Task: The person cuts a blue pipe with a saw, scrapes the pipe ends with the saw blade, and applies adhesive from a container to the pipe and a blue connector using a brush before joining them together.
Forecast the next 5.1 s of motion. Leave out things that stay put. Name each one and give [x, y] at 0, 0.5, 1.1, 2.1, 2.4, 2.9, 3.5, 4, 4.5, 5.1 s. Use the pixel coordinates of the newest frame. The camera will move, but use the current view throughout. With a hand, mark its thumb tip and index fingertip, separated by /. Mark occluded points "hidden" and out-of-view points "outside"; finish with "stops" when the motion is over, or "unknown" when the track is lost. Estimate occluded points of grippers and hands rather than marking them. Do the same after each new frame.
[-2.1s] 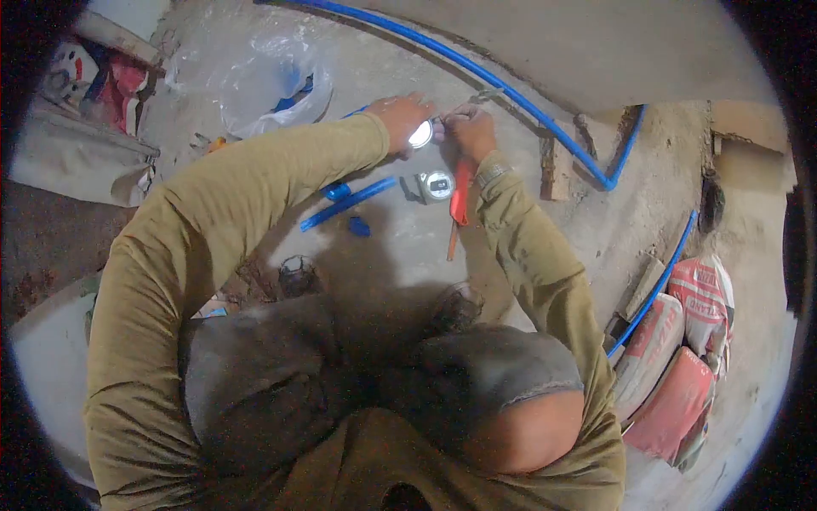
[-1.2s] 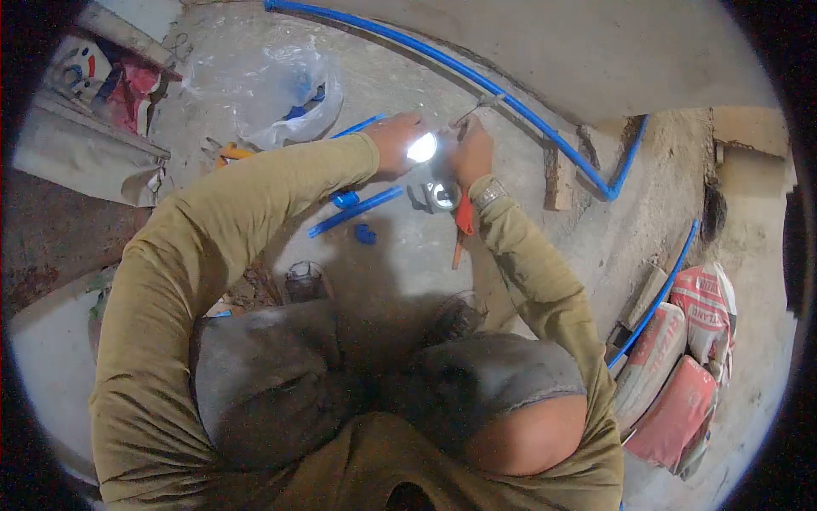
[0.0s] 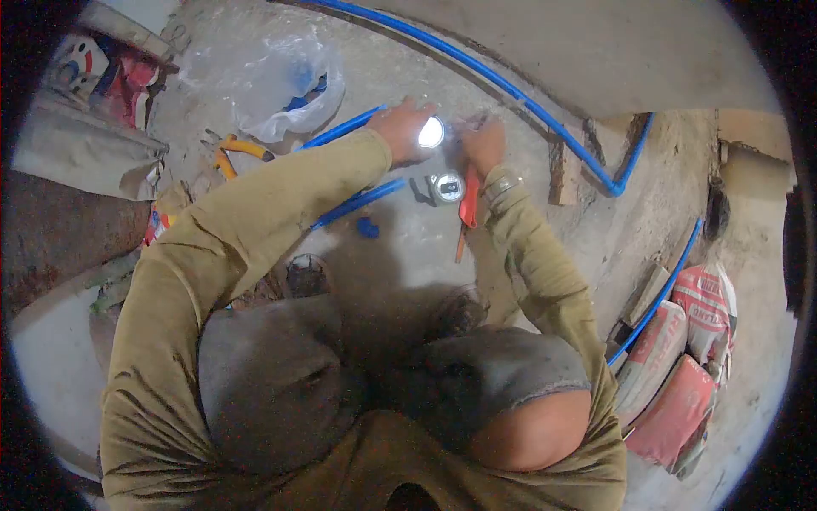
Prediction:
round metal can lid: [430, 132] [430, 132] [430, 138] [390, 82] stops
thin wire glue brush: [476, 119] [484, 121] [492, 103] [489, 99] [498, 114] [452, 132] [443, 135] [452, 141] [455, 140] [453, 134]
blue elbow connector: [348, 192] [348, 192] [348, 192] [348, 192] [350, 192] [343, 186] [370, 125] [375, 116] [382, 108] [404, 108]
left hand: [425, 149]/[429, 112] [427, 156]/[434, 119] [422, 163]/[436, 123] [384, 85]/[377, 64] [337, 192]/[349, 177] [354, 189]/[351, 175] [372, 130]/[375, 122] [379, 116]/[369, 112] [380, 119]/[382, 96] [405, 114]/[405, 93]
right hand: [456, 126]/[466, 125] [453, 126]/[461, 125] [462, 127]/[467, 126] [480, 138]/[478, 128] [531, 144]/[523, 132] [488, 143]/[484, 135] [465, 139]/[465, 133] [485, 154]/[484, 150] [489, 159]/[484, 151] [473, 153]/[471, 144]

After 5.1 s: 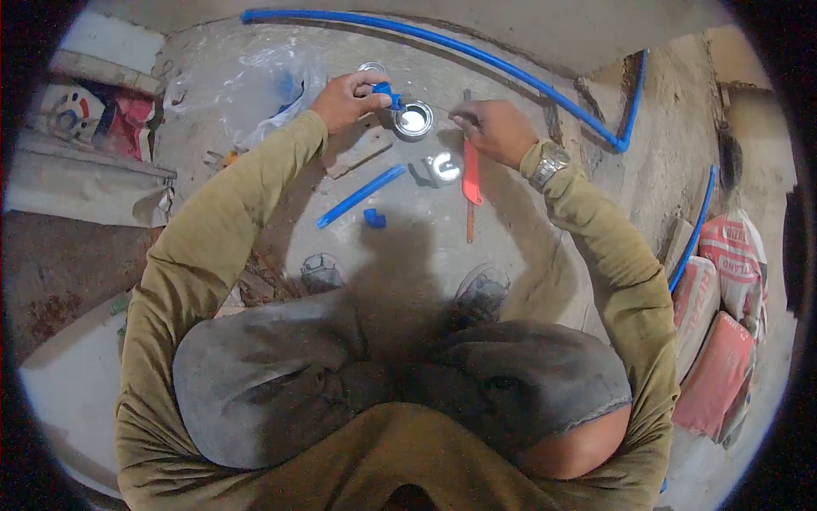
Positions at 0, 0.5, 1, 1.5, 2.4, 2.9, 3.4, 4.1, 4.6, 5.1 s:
thin wire glue brush: [437, 110] [431, 105] [437, 104] [424, 105] [448, 127] [445, 126] [431, 105] [429, 99] stops
blue elbow connector: [387, 96] [393, 99] [394, 92] [386, 110] [351, 140] stops
short blue pipe: [360, 195] [360, 195] [360, 195] [360, 195] [360, 195] [370, 167] [363, 120] [361, 110] [370, 109] [367, 99]
left hand: [387, 100]/[385, 81] [393, 106]/[389, 89] [392, 107]/[391, 83] [383, 102]/[385, 108] [345, 125]/[336, 113] [361, 177]/[368, 162] [362, 127]/[368, 113] [364, 119]/[363, 107] [360, 120]/[363, 100] [359, 115]/[364, 86]
right hand: [460, 124]/[458, 116] [460, 121]/[454, 105] [465, 112]/[458, 121] [457, 116]/[442, 101] [474, 120]/[471, 126] [472, 116]/[472, 123] [465, 105]/[461, 103] [471, 105]/[460, 92] [472, 99]/[461, 86] [473, 102]/[466, 95]

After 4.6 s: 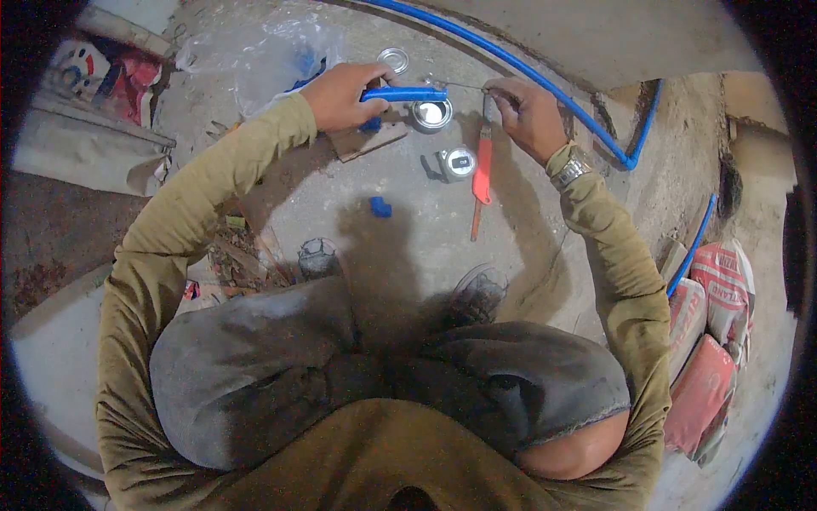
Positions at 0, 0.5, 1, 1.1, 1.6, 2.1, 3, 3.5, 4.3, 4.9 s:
thin wire glue brush: [458, 86] [462, 91] [465, 86] [468, 89] [449, 71] [415, 68] [423, 67] stops
blue elbow connector: [370, 125] [370, 125] [370, 125] [370, 125] [370, 125] [370, 125] [363, 107] [355, 88] [358, 108] [331, 195]
short blue pipe: [393, 95] [392, 84] [395, 89] [397, 88] [368, 55] [356, 85] [443, 117] [435, 115] [436, 140] [379, 214]
left hand: [383, 105]/[388, 85] [383, 99]/[392, 71] [381, 103]/[392, 72] [383, 101]/[394, 71] [363, 76]/[361, 51] [365, 73]/[364, 72] [355, 114]/[346, 103] [355, 96]/[357, 70] [356, 117]/[364, 92] [338, 181]/[338, 165]
right hand: [499, 100]/[489, 85] [500, 102]/[493, 94] [497, 97]/[493, 93] [495, 101]/[490, 97] [478, 81]/[481, 83] [434, 60]/[444, 46] [474, 150]/[470, 134] [482, 151]/[470, 124] [474, 164]/[453, 131] [447, 251]/[402, 207]

